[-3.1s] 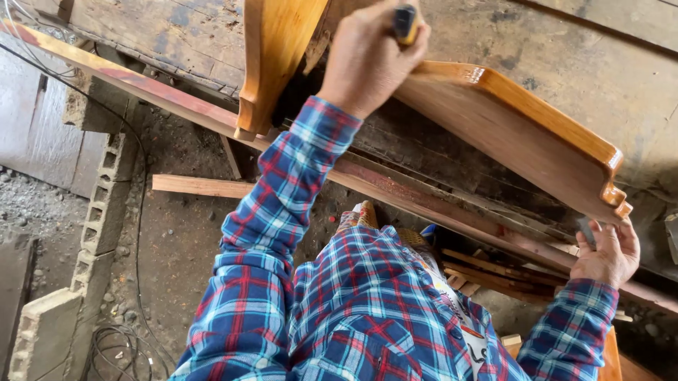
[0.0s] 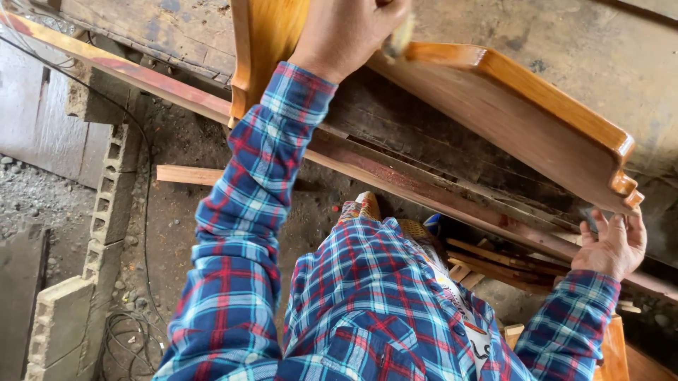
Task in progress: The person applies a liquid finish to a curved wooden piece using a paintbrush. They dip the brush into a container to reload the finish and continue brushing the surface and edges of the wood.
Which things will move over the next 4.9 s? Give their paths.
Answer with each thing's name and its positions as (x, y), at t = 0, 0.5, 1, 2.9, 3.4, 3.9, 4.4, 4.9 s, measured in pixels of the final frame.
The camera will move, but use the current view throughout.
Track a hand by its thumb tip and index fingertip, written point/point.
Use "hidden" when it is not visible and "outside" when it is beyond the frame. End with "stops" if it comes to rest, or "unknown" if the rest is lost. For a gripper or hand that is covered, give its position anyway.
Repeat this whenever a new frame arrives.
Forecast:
paintbrush with yellow and black handle: hidden hidden (372, 29) hidden (503, 46) (676, 216) outside outside
small curved wooden panel: (509, 119) (508, 117) (509, 115) (504, 121) (504, 124) (463, 102) (483, 109) (490, 113)
right hand: (615, 218)/(632, 212) (619, 217)/(636, 210) (621, 216)/(639, 213) (617, 215)/(632, 211) (608, 213)/(623, 206) (594, 207)/(606, 198) (589, 203)/(603, 196) (585, 203)/(601, 196)

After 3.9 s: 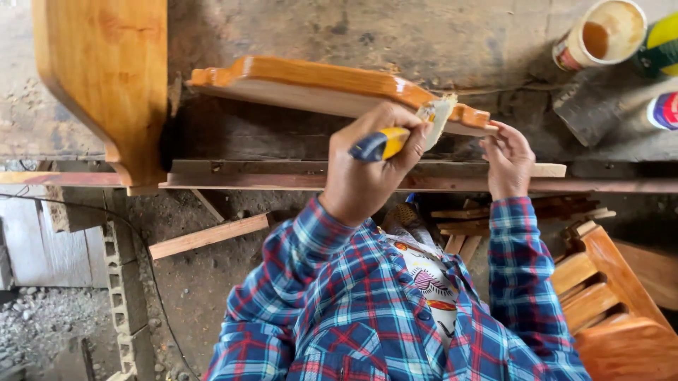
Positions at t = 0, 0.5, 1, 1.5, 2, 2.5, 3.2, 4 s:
paintbrush with yellow and black handle: (405, 135) (507, 127) (444, 111) (454, 114) (347, 82) (147, 72) (100, 91) (193, 114)
small curved wooden panel: (334, 93) (350, 94) (352, 96) (355, 96) (390, 105) (338, 95) (337, 99) (333, 88)
left hand: (421, 125)/(416, 130) (526, 122)/(515, 126) (463, 95)/(461, 107) (476, 98)/(475, 105) (355, 55)/(347, 73) (147, 46)/(138, 63) (97, 70)/(107, 90) (185, 96)/(191, 91)
right hand: (487, 136)/(493, 124) (476, 135)/(483, 124) (471, 137)/(479, 125) (475, 137)/(480, 125) (477, 134)/(481, 126) (480, 134)/(484, 123) (484, 133)/(488, 123) (482, 134)/(493, 119)

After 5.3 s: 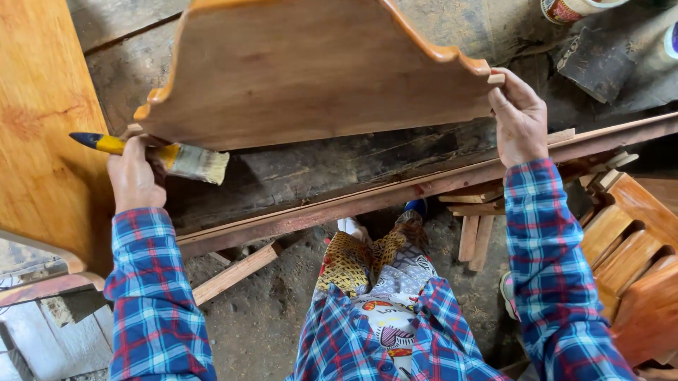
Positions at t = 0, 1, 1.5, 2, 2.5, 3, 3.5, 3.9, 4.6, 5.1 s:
paintbrush with yellow and black handle: (157, 155) (189, 186) (215, 223) (219, 245) (412, 148) (494, 131) (490, 152) (439, 163) (435, 143) (464, 118)
small curved wooden panel: (318, 74) (334, 104) (351, 134) (355, 134) (373, 131) stops
left hand: (148, 138)/(146, 144) (179, 167)/(177, 169) (204, 208)/(203, 211) (198, 230)/(200, 214) (404, 139)/(402, 142) (500, 119)/(491, 126) (508, 142)/(500, 140) (446, 153)/(445, 153) (441, 134)/(440, 134) (468, 109)/(463, 109)
right hand: (493, 89)/(492, 70) (505, 100)/(498, 85) (513, 117)/(507, 103) (518, 112)/(511, 101) (585, 122)/(577, 113) (628, 126)/(628, 106) (566, 118)/(562, 107) (556, 118)/(553, 107) (524, 131)/(518, 117) (526, 131)/(521, 121)

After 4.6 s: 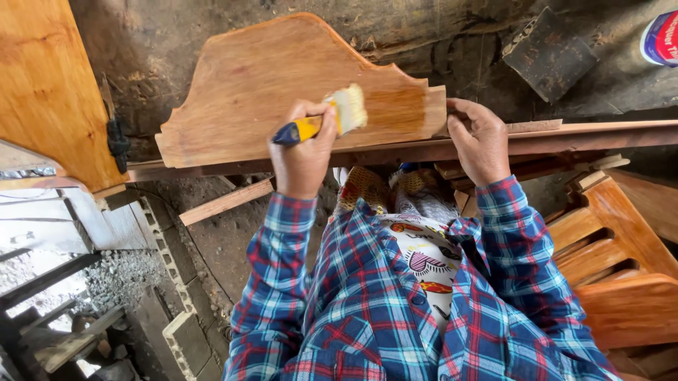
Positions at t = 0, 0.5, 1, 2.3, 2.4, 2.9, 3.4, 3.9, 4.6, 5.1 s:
paintbrush with yellow and black handle: (323, 120) (359, 99) (374, 96) (355, 79) (345, 83) (336, 87) (279, 51) (310, 129) (340, 159) (391, 154)
left hand: (332, 111)/(329, 111) (363, 90)/(359, 89) (381, 87)/(377, 89) (367, 66)/(362, 73) (354, 72)/(349, 77) (348, 77)/(343, 83) (297, 44)/(294, 50) (314, 121)/(311, 123) (346, 149)/(344, 154) (399, 147)/(397, 151)
right hand: (451, 117)/(450, 101) (448, 118)/(449, 106) (446, 118)/(449, 110) (461, 107)/(452, 98) (461, 107)/(452, 98) (462, 107)/(453, 98) stops

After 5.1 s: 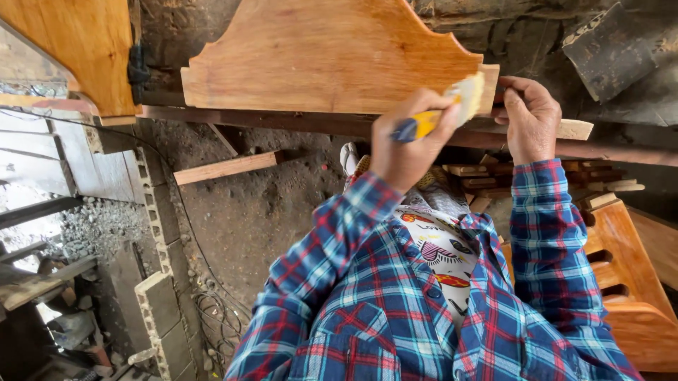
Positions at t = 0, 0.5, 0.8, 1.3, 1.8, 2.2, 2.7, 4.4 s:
paintbrush with yellow and black handle: (440, 114) (317, 115) (421, 114) (327, 85) (318, 54) (358, 49) (318, 42) (376, 102)
small curved wooden panel: (334, 55) (334, 55) (334, 55) (334, 55) (334, 55) (323, 46) (325, 52) (327, 58)
left hand: (450, 108)/(447, 112) (325, 103)/(322, 111) (427, 105)/(422, 109) (339, 75)/(336, 79) (328, 43)/(321, 49) (372, 44)/(364, 45) (331, 31)/(325, 51) (376, 87)/(376, 84)

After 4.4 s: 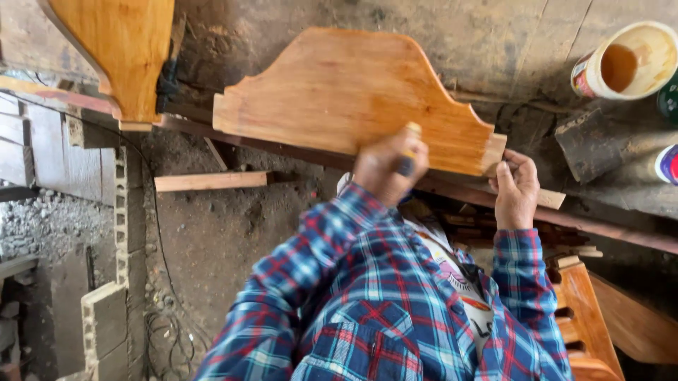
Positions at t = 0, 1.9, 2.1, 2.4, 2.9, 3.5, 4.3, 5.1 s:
paintbrush with yellow and black handle: (408, 153) (365, 29) (418, 78) (407, 68) (446, 55) (379, 45) (370, 35) (415, 106)
left hand: (410, 141)/(410, 139) (373, 13)/(365, 28) (426, 60)/(415, 71) (418, 62)/(413, 72) (448, 53)/(445, 57) (392, 48)/(392, 35) (379, 31)/(377, 41) unknown

